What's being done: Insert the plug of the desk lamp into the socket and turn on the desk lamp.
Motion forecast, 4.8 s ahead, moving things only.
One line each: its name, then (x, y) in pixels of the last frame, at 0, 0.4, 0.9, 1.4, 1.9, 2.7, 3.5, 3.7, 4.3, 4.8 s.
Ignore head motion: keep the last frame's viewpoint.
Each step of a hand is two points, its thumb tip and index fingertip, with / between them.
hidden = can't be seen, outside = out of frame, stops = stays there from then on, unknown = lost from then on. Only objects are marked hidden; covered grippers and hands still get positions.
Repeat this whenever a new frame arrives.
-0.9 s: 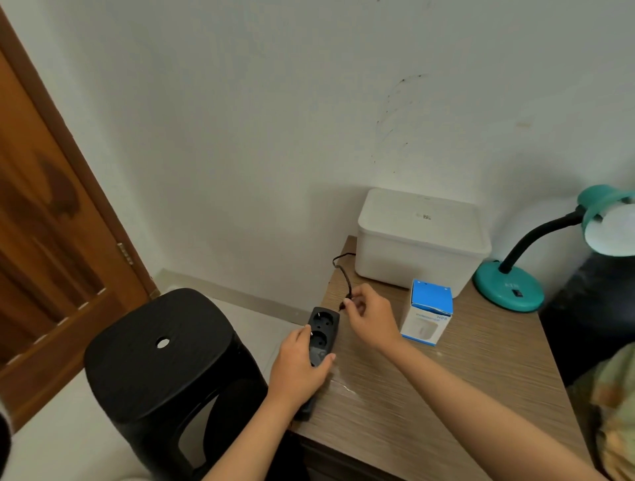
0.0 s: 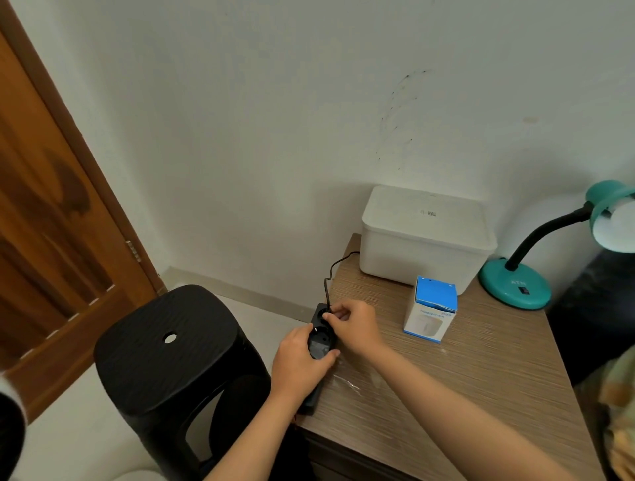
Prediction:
left hand: (340, 348)/(321, 327) (339, 347)/(319, 325) (340, 349)/(320, 328) (421, 378)/(407, 348) (516, 348)/(496, 315) (516, 342)/(495, 308) stops
right hand: (324, 314)/(328, 311) (326, 311)/(330, 312) (327, 314)/(331, 313) (433, 370)/(431, 363) (529, 312)/(538, 300) (514, 299)/(524, 290) stops

